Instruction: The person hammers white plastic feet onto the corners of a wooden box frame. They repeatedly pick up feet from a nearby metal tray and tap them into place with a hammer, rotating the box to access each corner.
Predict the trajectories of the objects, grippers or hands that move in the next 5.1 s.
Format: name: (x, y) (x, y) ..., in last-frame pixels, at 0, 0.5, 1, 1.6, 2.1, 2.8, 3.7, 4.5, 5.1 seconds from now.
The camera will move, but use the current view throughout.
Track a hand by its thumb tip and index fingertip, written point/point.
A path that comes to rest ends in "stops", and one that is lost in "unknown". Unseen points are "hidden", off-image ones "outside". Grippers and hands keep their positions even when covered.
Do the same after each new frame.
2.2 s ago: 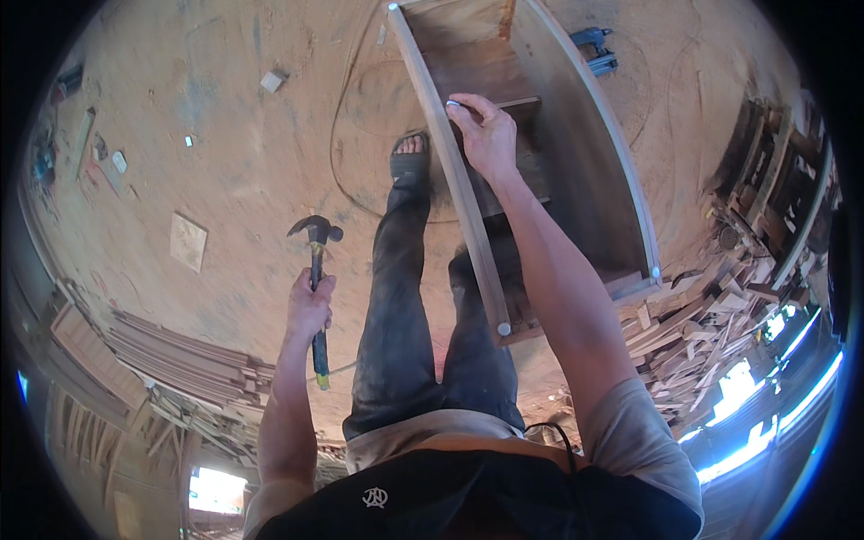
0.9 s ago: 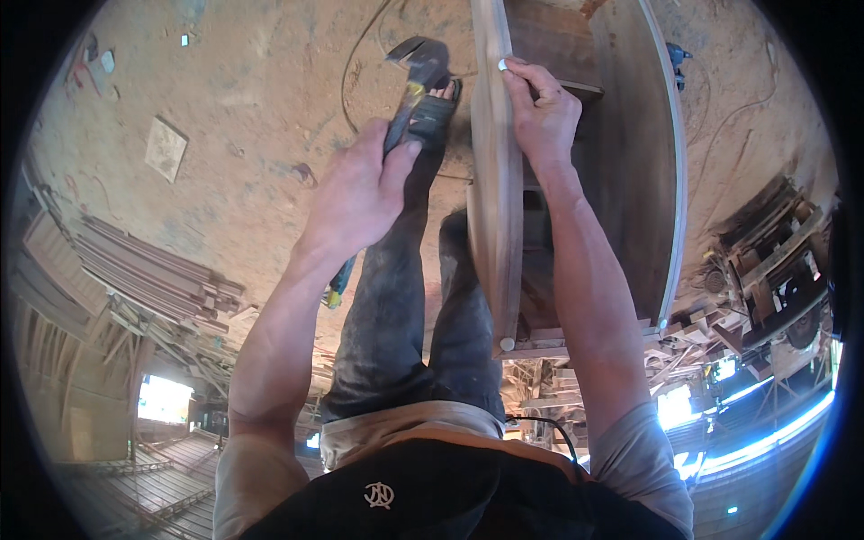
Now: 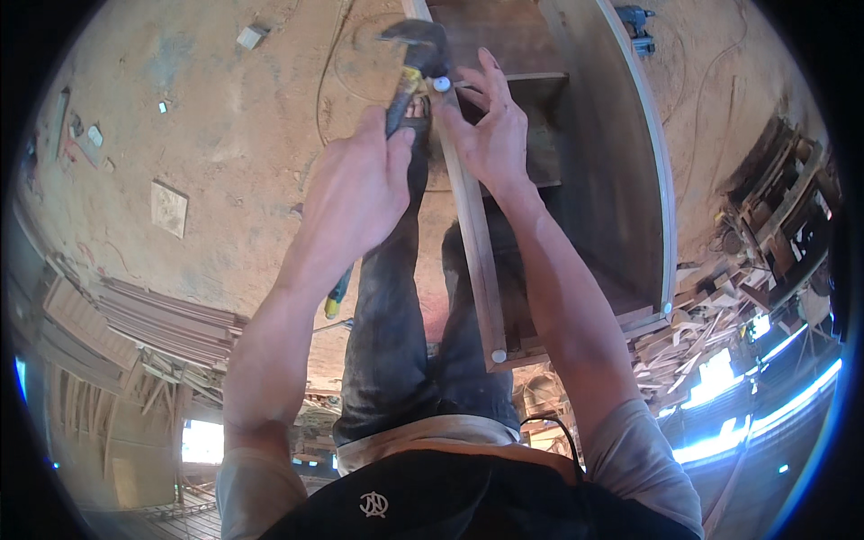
claw hammer with black and yellow handle: (393, 124) (394, 126) (403, 128) (372, 107) (310, 220) (334, 304) (326, 352) (351, 347) (327, 369)
left hand: (402, 134)/(384, 136) (405, 134)/(388, 138) (417, 138)/(397, 142) (391, 120)/(370, 126) (325, 221)/(322, 201) (328, 308)/(315, 322) (350, 341)/(332, 348) (369, 342)/(352, 349) (345, 360)/(335, 358)
right hand: (434, 109)/(483, 56) (436, 142)/(465, 87) (436, 144)/(463, 91) (435, 142)/(461, 91) (444, 183)/(480, 131) (473, 457)/(472, 455) (421, 425)/(421, 423) (438, 431)/(436, 430) (575, 460)/(579, 454)

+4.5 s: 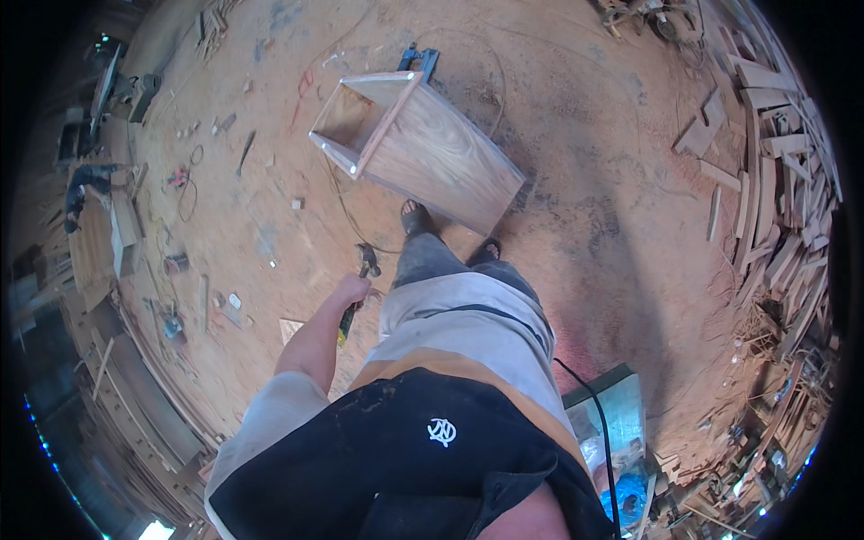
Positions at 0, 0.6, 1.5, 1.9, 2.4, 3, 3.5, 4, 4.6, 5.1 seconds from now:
claw hammer with black and yellow handle: (358, 288) (328, 286) (302, 171) (302, 143) (346, 100) (343, 94) stops
left hand: (370, 281)/(363, 294) (335, 271)/(335, 281) (309, 167)/(310, 171) (309, 138)/(310, 144) (348, 86)/(349, 96) stops
right hand: (606, 469)/(603, 470) (731, 283)/(732, 275) (370, 75)/(378, 72) (370, 76)/(375, 75) (370, 78)/(377, 75) (368, 79)/(375, 71) (386, 88)/(391, 86) stops

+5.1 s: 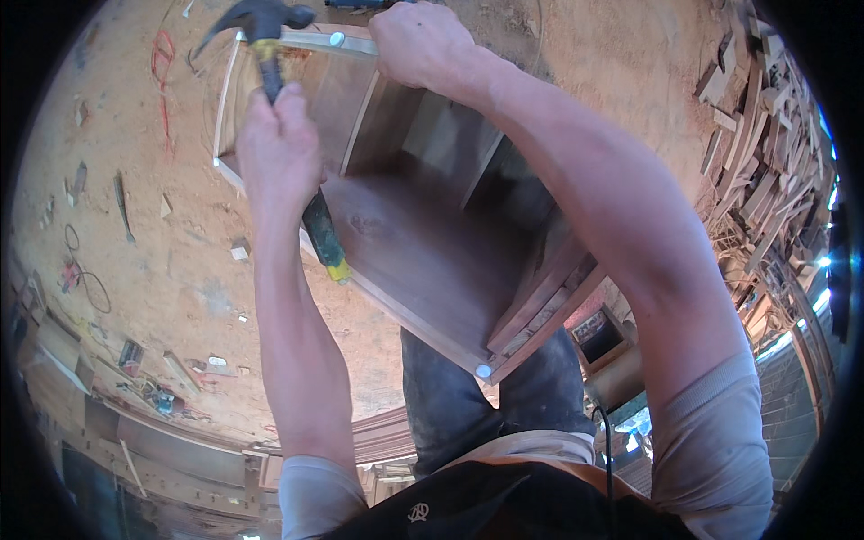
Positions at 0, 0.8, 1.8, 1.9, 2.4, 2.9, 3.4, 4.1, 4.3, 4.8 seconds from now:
claw hammer with black and yellow handle: (283, 121) (289, 140) (356, 377) (356, 379) (353, 382) (324, 242) (260, 159) (322, 376) (320, 397) (306, 374)
left hand: (295, 81)/(295, 108) (296, 117)/(300, 135) (361, 366)/(362, 374) (362, 368)/(364, 376) (357, 370)/(360, 378) (331, 241)/(315, 224) (265, 150)/(252, 146) (328, 363)/(323, 356) (318, 377)/(319, 378) (321, 349)/(317, 360)
right hand: (392, 48)/(392, 43) (381, 59)/(390, 39) (345, 38)/(349, 27) (348, 37)/(349, 27) (340, 39)/(349, 23) (456, 109)/(440, 49) (555, 162)/(547, 105) (531, 290)/(530, 205) (613, 427)/(632, 408) (646, 416)/(646, 413)

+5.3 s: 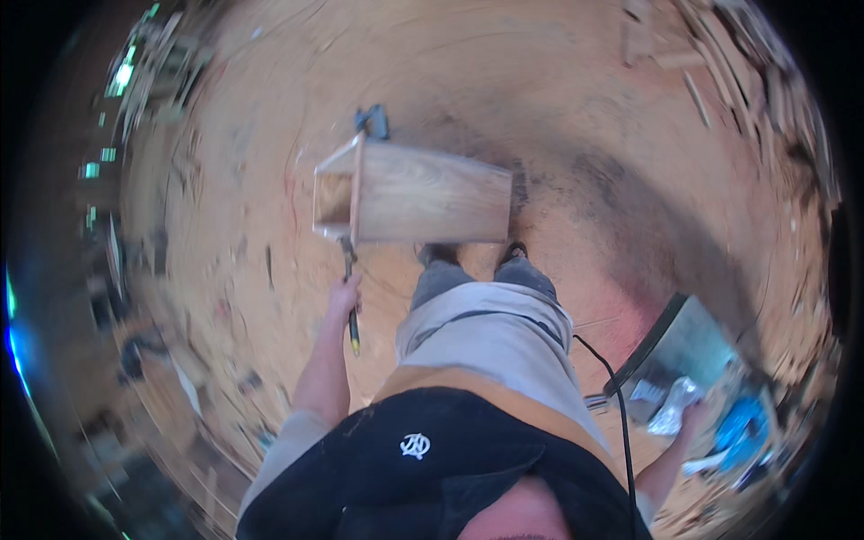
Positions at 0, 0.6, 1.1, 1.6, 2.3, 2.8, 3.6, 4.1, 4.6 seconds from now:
claw hammer with black and yellow handle: (351, 290) (377, 339) (383, 338) (367, 346) (296, 264) (308, 255) (314, 221) (317, 186) (329, 231)
white plastic nail-on foot: hidden hidden (784, 290) (513, 272) (327, 150) (336, 150) (335, 152) (335, 160) (350, 172)
left hand: (360, 276)/(358, 284) (384, 327)/(382, 336) (389, 324)/(389, 333) (367, 330)/(370, 336) (299, 257)/(302, 260) (310, 248)/(315, 251) (314, 215)/(319, 218) (314, 178)/(321, 187) (328, 225)/(336, 228)
right hand: (694, 401)/(694, 400) (718, 412)/(717, 409) (777, 300)/(784, 285) (509, 270)/(509, 269) (325, 150)/(330, 146) (334, 150)/(337, 146) (335, 153)/(336, 149) (335, 159)/(334, 158) (324, 163)/(324, 159)

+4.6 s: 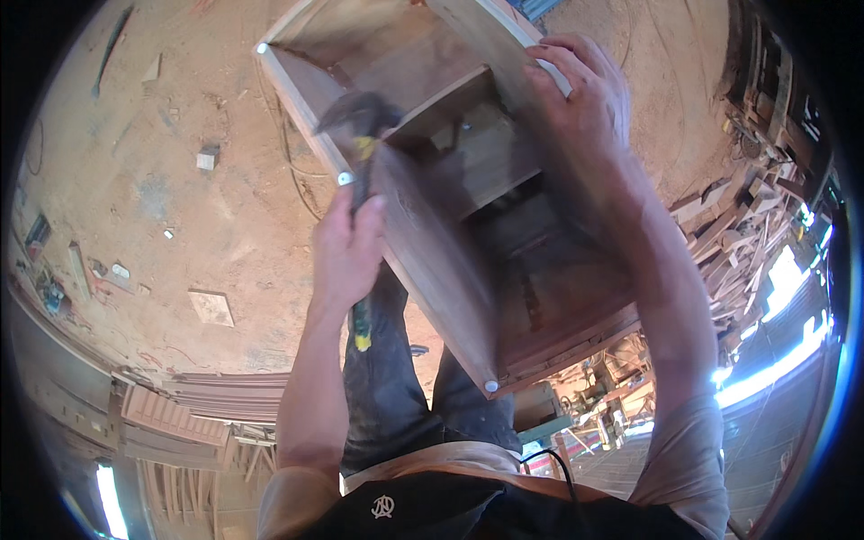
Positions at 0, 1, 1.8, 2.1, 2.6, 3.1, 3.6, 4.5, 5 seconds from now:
claw hammer with black and yellow handle: (360, 200) (300, 322) (313, 327) (303, 314) (288, 276) (323, 209) (452, 121) (489, 95) (492, 95)
white plastic nail-on foot: (488, 77) (436, 107) (531, 44) (571, 49) (539, 42) stops
left hand: (377, 197)/(377, 197) (302, 314)/(309, 314) (314, 315)/(323, 312) (307, 301)/(316, 298) (294, 260)/(301, 257) (347, 206)/(342, 199) (476, 117)/(459, 126) (512, 96)/(487, 108) (513, 96)/(486, 109)
right hand: (530, 63)/(534, 45) (440, 105)/(437, 105) (551, 44)/(509, 13) (571, 51)/(570, 48) (546, 43)/(546, 40) (540, 55)/(542, 44) (536, 57)/(539, 44) (535, 59)/(548, 6) (530, 87)/(547, 69)

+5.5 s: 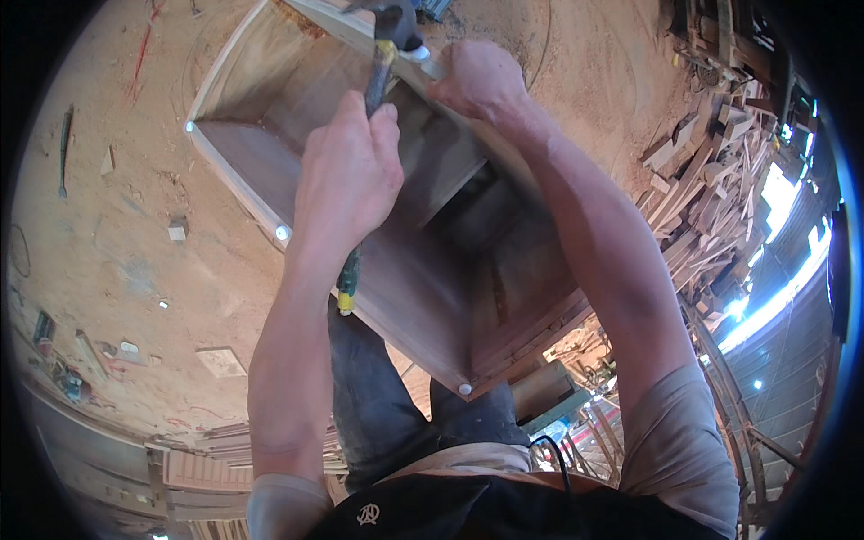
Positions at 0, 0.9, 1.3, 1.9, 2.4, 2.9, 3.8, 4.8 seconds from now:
claw hammer with black and yellow handle: (371, 119) (365, 120) (307, 123) (329, 111) (345, 112) (346, 141) (276, 356) (599, 412)
left hand: (389, 111)/(370, 131) (384, 112)/(368, 129) (309, 80)/(326, 106) (341, 94)/(335, 122) (356, 95)/(337, 120) (357, 131)/(337, 141) (281, 347)/(285, 357) outside
right hand: (438, 87)/(453, 76) (436, 88)/(450, 77) (439, 85)/(449, 75) (433, 88)/(450, 77) (430, 87)/(451, 75) (424, 79)/(438, 63) (397, 85)/(405, 53) (597, 405)/(593, 406)

